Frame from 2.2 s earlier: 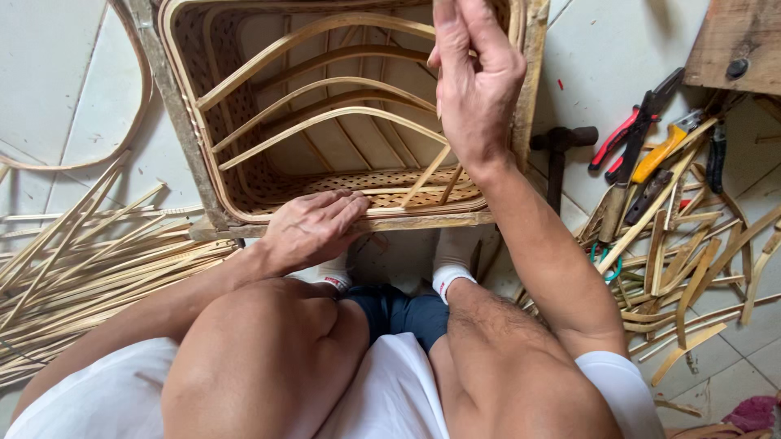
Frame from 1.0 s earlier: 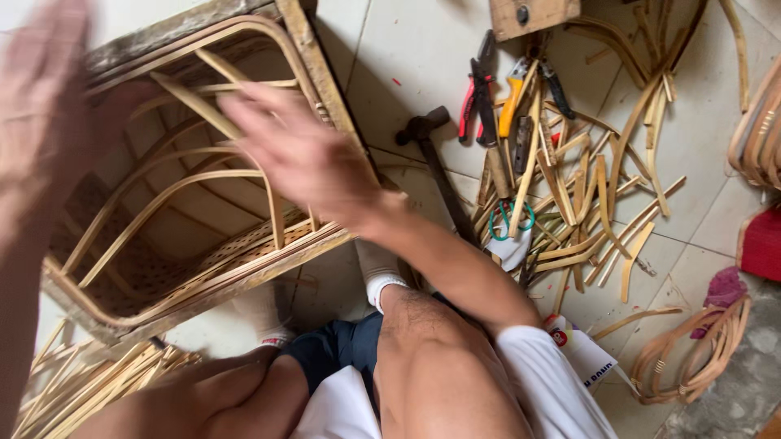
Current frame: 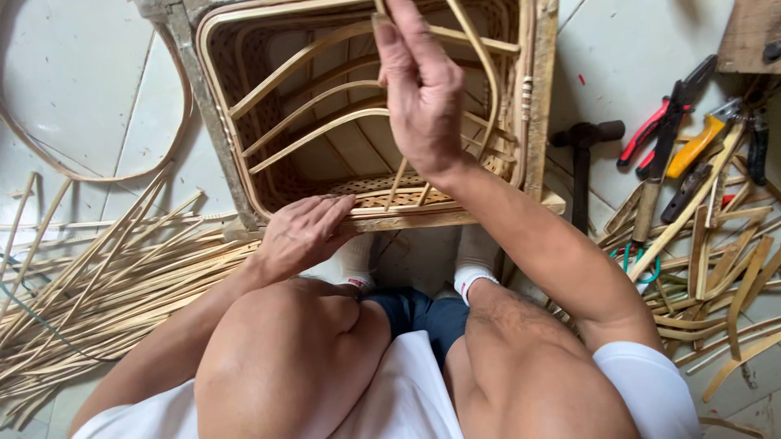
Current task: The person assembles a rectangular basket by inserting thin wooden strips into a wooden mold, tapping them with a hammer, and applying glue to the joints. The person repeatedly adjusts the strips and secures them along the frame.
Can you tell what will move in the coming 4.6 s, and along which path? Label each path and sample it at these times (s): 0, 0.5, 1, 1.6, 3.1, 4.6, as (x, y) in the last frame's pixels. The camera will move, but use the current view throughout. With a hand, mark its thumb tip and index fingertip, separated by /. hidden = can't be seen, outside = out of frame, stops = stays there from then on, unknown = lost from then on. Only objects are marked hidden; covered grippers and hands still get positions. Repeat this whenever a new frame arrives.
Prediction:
rectangular wooden mold with woven basket: (366, 104) (362, 108) (372, 107) (365, 112) (356, 97) (350, 106)
thin curved wooden strip: (403, 122) (388, 96) (403, 129) (385, 116) stops
left hand: (353, 232)/(351, 196) (351, 242)/(348, 201) (345, 8)/outside (308, 236)/(295, 193) (342, 233)/(332, 208) (356, 248)/(347, 221)
right hand: (394, 43)/outside (371, 44)/outside (368, 52)/(366, 18) (613, 156)/(617, 133) (583, 229)/(587, 210) outside

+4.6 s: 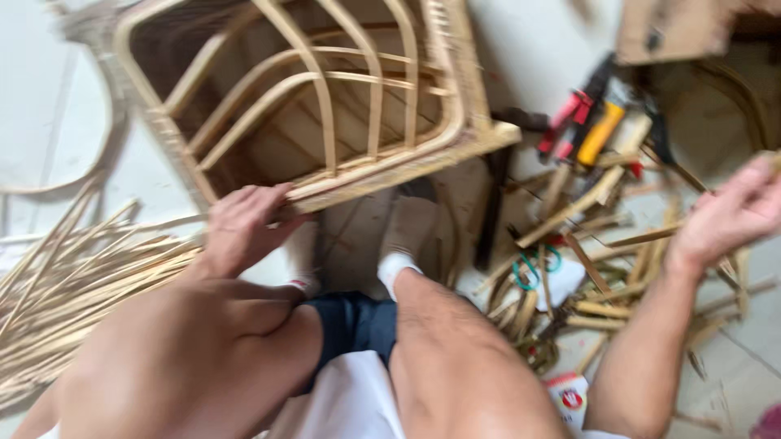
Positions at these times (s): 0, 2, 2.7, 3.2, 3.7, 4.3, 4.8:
rectangular wooden mold with woven basket: (299, 85) (299, 88) (299, 88) (323, 93) (316, 74) (248, 52) (274, 75)
thin curved wooden strip: (744, 189) (254, 108) (278, 80) stops
thin curved wooden strip: hidden hidden hidden hidden (505, 131) (230, 93) (265, 115)
left hand: (301, 218)/(288, 187) (220, 125)/(229, 93) (241, 235)/(230, 198) (290, 233)/(279, 193) (282, 225)/(260, 191) (197, 163)/(158, 133) unknown
right hand: (751, 172)/(733, 181) (211, 59)/(198, 28) outside (729, 22)/(731, 7) outside (168, 45)/(151, 6) (199, 60)/(192, 30)

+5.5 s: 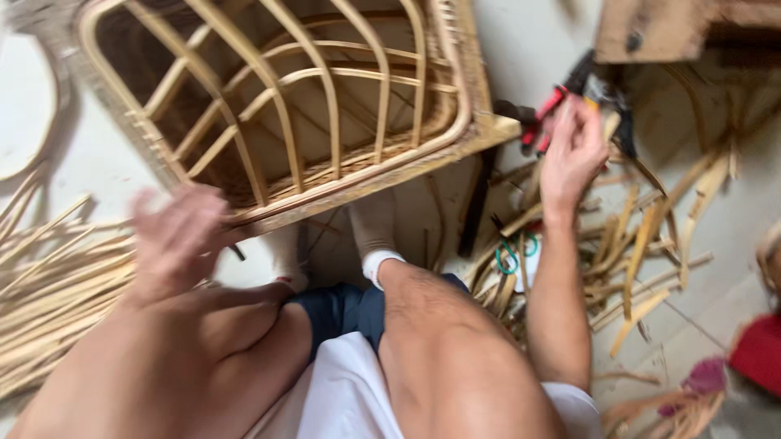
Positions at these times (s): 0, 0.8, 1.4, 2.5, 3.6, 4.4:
rectangular wooden mold with woven basket: (287, 85) (297, 62) (311, 50) (301, 46) (301, 34) (339, 72)
dark hammer: (483, 177) (553, 179) (253, 252) (246, 205) (29, 24) outside
left hand: (220, 227)/(214, 201) (197, 204)/(173, 159) (181, 191)/(167, 155) (154, 175)/(166, 150) (78, 109)/(103, 92) outside
right hand: (558, 109)/(562, 95) (537, 177)/(532, 179) (258, 258)/(228, 225) (252, 216)/(224, 181) (54, 48)/(55, 17) outside

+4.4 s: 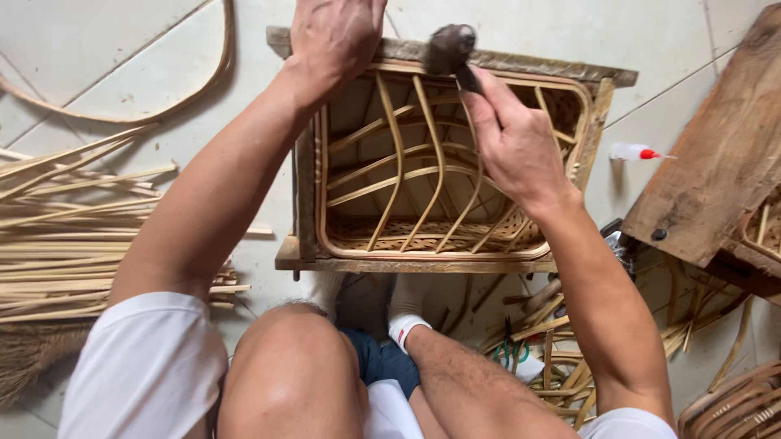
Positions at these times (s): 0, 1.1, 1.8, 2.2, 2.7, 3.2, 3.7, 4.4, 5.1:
rectangular wooden mold with woven basket: (449, 165) (406, 162) (445, 216) (452, 205) (443, 178) (432, 180) (425, 188) (433, 187) (437, 113)
dark hammer: (470, 83) (611, 246) (510, 334) (443, 340) (416, 317) (428, 320) (540, 325) (551, 323) (637, 186)
left hand: outside/(368, 14) (458, 34)/(457, 26) (371, 359)/(408, 317) (330, 272)/(282, 228) (310, 254)/(288, 211) (309, 254)/(292, 218) (298, 248)/(283, 221) (356, 287)/(390, 277) (382, 196)/(362, 150)
right hand: (478, 98)/(474, 63) (609, 243)/(608, 220) (506, 342)/(521, 314) (446, 351)/(448, 320) (423, 330)/(422, 293) (433, 336)/(433, 300) (525, 332)/(530, 312) (544, 329)/(550, 307) (636, 160)/(639, 160)

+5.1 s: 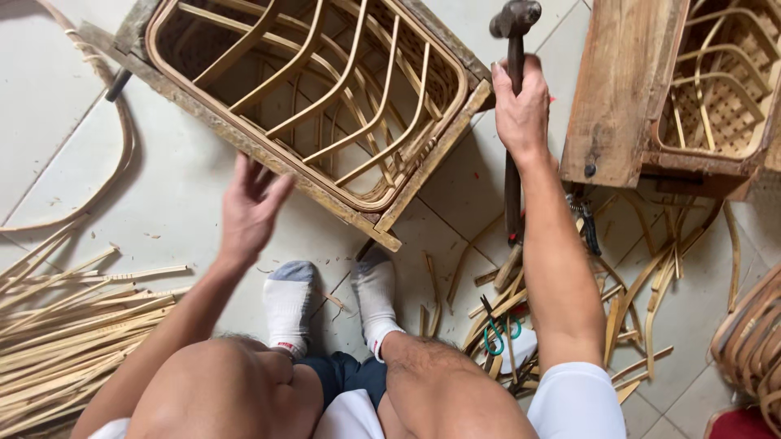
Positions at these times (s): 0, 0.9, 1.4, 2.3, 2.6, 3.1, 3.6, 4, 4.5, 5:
rectangular wooden mold with woven basket: (311, 91) (304, 97) (318, 79) (308, 89) (308, 83) (311, 69) (303, 62) (321, 54) (302, 79) (303, 102)
dark hammer: (515, 91) (463, 194) (426, 230) (468, 226) (460, 177) outside (308, 126) (258, 198) (493, 238) (465, 221)
left hand: (283, 176)/(260, 145) (240, 196)/(228, 159) (278, 237)/(217, 181) (251, 225)/(216, 163) (224, 190)/(214, 158) (221, 190)/(210, 161) (165, 192)/(198, 171) (159, 194)/(189, 167) (294, 225)/(260, 186) (303, 254)/(278, 234)
right hand: (499, 67)/(507, 68) (444, 186)/(445, 165) (410, 247)/(410, 214) (452, 230)/(445, 206) (439, 178)/(440, 155) outside outside (247, 220)/(218, 177) (484, 236)/(498, 214) (457, 215)/(474, 195)

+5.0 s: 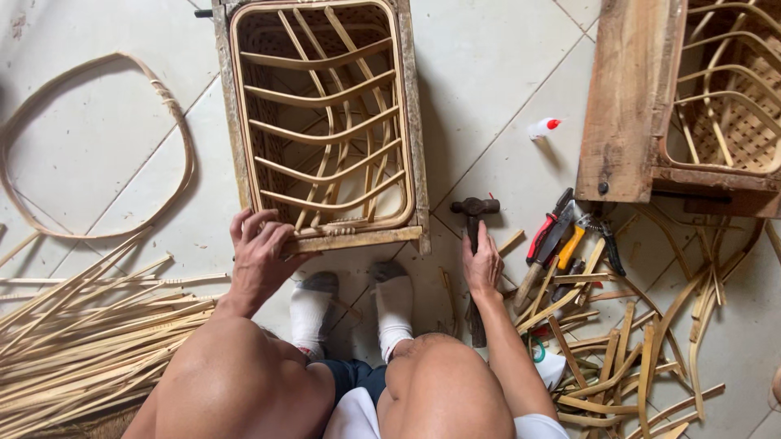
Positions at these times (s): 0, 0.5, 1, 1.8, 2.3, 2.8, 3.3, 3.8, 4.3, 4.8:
rectangular wooden mold with woven basket: (323, 122) (321, 118) (318, 129) (313, 129) (315, 128) (309, 125) (315, 128) (316, 127) (317, 131) (312, 141)
white glue bottle with red nozzle: (543, 127) (543, 127) (552, 62) (301, 2) (294, 9) (277, 8) (320, 1) outside (368, 3) (389, 11)
left hand: (314, 253)/(293, 232) (298, 250)/(271, 213) (235, 51)/(215, 32) (236, 52)/(214, 36) (234, 52)/(211, 33) (236, 53)/(213, 32) (234, 52)/(218, 35) (233, 55)/(210, 36) (233, 57)/(214, 41) (232, 56)/(214, 42)
right hand: (465, 235)/(481, 218) (535, 149)/(569, 150) (536, 64)/(545, 60) (307, 21)/outside (298, 29)/outside (285, 27)/outside (325, 22)/outside (353, 19)/outside (367, 20)/outside (392, 26)/outside

